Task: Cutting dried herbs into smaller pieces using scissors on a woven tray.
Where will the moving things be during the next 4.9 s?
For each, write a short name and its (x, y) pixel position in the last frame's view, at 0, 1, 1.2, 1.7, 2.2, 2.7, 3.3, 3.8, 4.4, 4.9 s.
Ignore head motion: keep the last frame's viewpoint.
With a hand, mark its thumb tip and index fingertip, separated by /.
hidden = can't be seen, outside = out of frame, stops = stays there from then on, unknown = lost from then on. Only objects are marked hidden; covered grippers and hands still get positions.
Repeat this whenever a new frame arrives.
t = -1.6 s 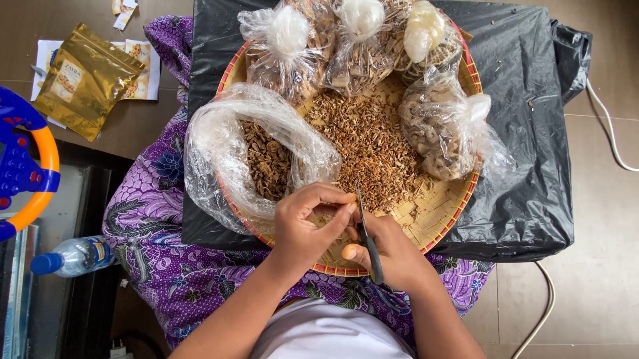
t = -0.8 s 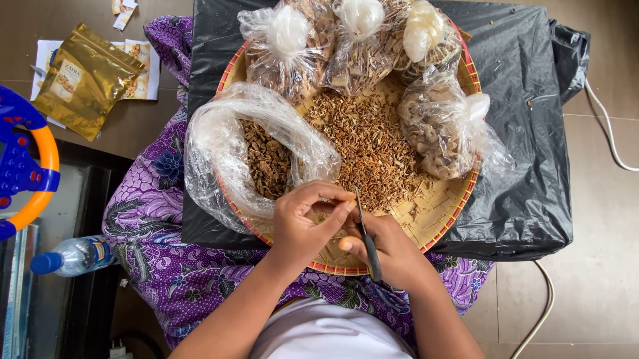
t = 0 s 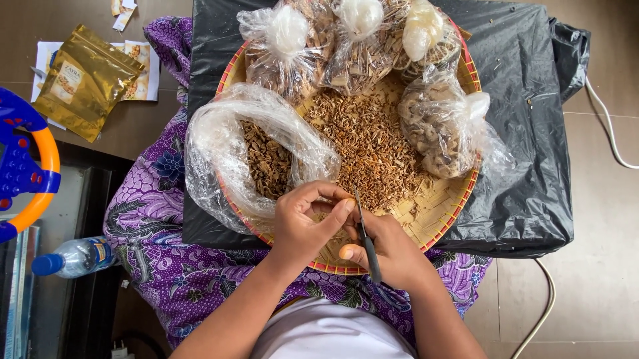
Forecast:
small dried herb piece: (353, 200) (352, 199) (349, 199) (341, 193) (345, 193) (356, 205) stops
left hand: (354, 207)/(350, 203) (352, 205)/(350, 189) (351, 209)/(352, 181) (341, 196)/(345, 178) (340, 195)/(342, 181) (351, 208)/(352, 204) (350, 203)/(349, 198) (345, 199)/(346, 194) stops
right hand: (340, 252)/(356, 245) (339, 252)/(350, 241) (338, 255)/(352, 244) (335, 267)/(350, 251) (338, 256)/(347, 243) (343, 249)/(352, 243) (342, 249)/(354, 244) (341, 237)/(352, 242) (341, 248)/(352, 241) (342, 242)/(352, 241)

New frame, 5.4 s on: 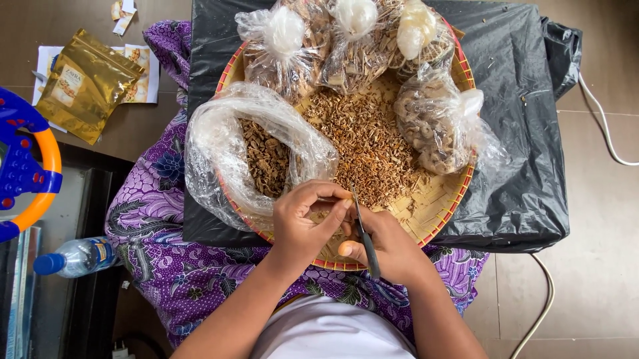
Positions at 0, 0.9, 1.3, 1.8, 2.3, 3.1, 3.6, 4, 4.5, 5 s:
small dried herb piece: hidden hidden hidden hidden hidden (279, 155) (296, 167) (349, 194) (355, 198) (354, 197)
right hand: (337, 247)/(351, 240) (339, 245)/(355, 240) (338, 233)/(351, 241) (339, 235)/(346, 232) (340, 234)/(342, 229) (340, 234)/(341, 225) (337, 237)/(340, 226) (336, 253)/(340, 232) (343, 245)/(349, 237) (342, 243)/(354, 240)

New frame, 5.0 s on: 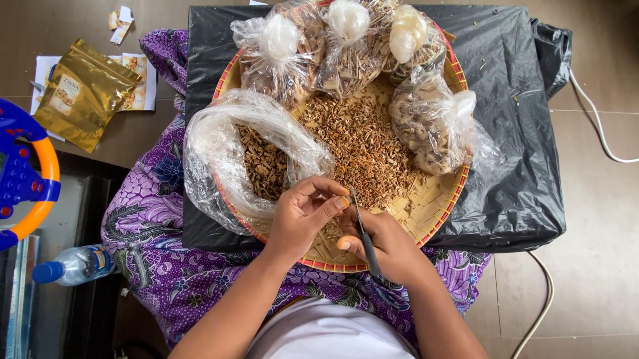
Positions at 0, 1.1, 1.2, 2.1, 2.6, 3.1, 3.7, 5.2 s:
left hand: (345, 203)/(345, 196) (346, 204)/(346, 198) (349, 205)/(348, 199) (345, 203)/(344, 198) (345, 202)/(342, 199) (347, 201)/(346, 201) (348, 201)/(347, 202) (281, 168)/(283, 163)

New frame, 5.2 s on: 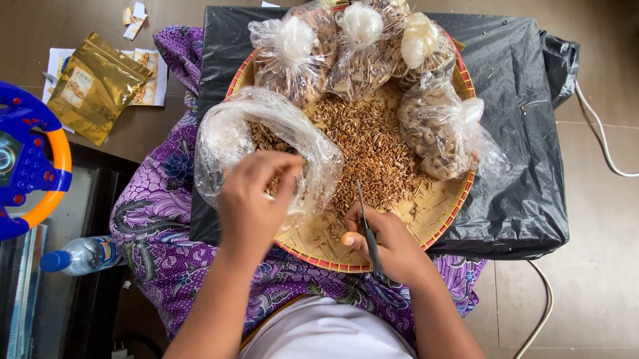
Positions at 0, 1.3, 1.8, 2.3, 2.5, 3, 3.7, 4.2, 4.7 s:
left hand: (294, 165)/(296, 160) (345, 195)/(345, 188) (356, 202)/(355, 199) (354, 202)/(351, 197) (332, 190)/(330, 186) (249, 159)/(268, 117) (235, 161)/(262, 109) (243, 153)/(257, 136) (240, 138)/(240, 122)
right hand: (341, 236)/(352, 238) (344, 245)/(346, 232) (347, 241)/(356, 238) (343, 242)/(359, 239) (343, 244)/(351, 232) (341, 246)/(346, 232) stops

